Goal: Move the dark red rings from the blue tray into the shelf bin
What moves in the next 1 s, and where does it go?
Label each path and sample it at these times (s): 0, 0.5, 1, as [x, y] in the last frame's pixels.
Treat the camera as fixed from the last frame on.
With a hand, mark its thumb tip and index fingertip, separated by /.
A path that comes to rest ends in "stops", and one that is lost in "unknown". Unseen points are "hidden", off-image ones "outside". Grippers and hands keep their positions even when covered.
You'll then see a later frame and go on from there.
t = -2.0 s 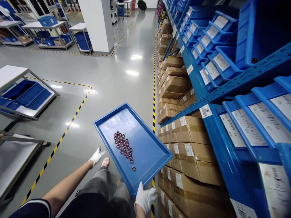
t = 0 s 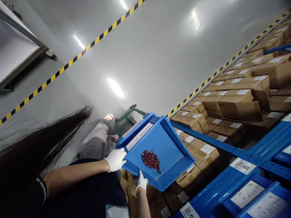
left hand: [125, 160]/[124, 157] [136, 159]/[143, 153] [143, 158]/[147, 153]
right hand: [142, 169]/[142, 172] [149, 172]/[150, 171] [158, 179]/[164, 176]

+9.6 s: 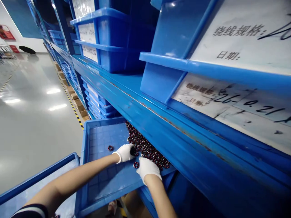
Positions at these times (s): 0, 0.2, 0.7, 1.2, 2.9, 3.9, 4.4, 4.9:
left hand: [131, 155]/[133, 149] [132, 162]/[135, 158] [136, 162]/[134, 159] [136, 180]/[138, 178] [126, 143]/[128, 136] [131, 159]/[128, 154] [147, 172]/[141, 169] [7, 200]/[16, 193]
right hand: [140, 170]/[140, 162] [150, 165]/[147, 161] [147, 169]/[143, 166] [164, 169]/[158, 166] [165, 180]/[164, 175] [164, 183]/[163, 178] [160, 186]/[159, 178] outside

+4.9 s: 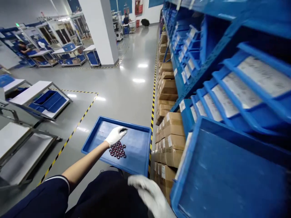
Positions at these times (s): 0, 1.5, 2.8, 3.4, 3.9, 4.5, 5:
left hand: [126, 132]/[127, 130] [112, 151]/[113, 152] [179, 143]/[175, 139] outside/[290, 204] outside [112, 140]/[112, 136] [115, 153]/[113, 148]
right hand: [138, 177]/[135, 172] [118, 154]/[118, 154] outside/[263, 217] outside outside [128, 168]/[126, 166] [122, 154]/[122, 152]

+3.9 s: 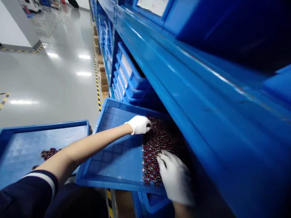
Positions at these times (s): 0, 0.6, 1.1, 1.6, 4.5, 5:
left hand: [151, 129]/[149, 128] [31, 153]/[30, 148] [48, 166]/[45, 161] [44, 162]/[50, 160] [132, 110]/[134, 112] [35, 153]/[37, 148]
right hand: [163, 160]/[159, 157] [45, 174]/[44, 173] [58, 160]/[59, 158] [57, 160]/[58, 161] unknown

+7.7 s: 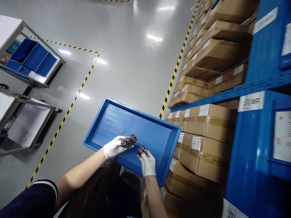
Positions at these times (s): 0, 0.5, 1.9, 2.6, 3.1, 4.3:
bunch of dark red rings: [129, 142] hidden outside outside hidden hidden
bunch of dark red rings: [141, 151] hidden outside hidden hidden hidden

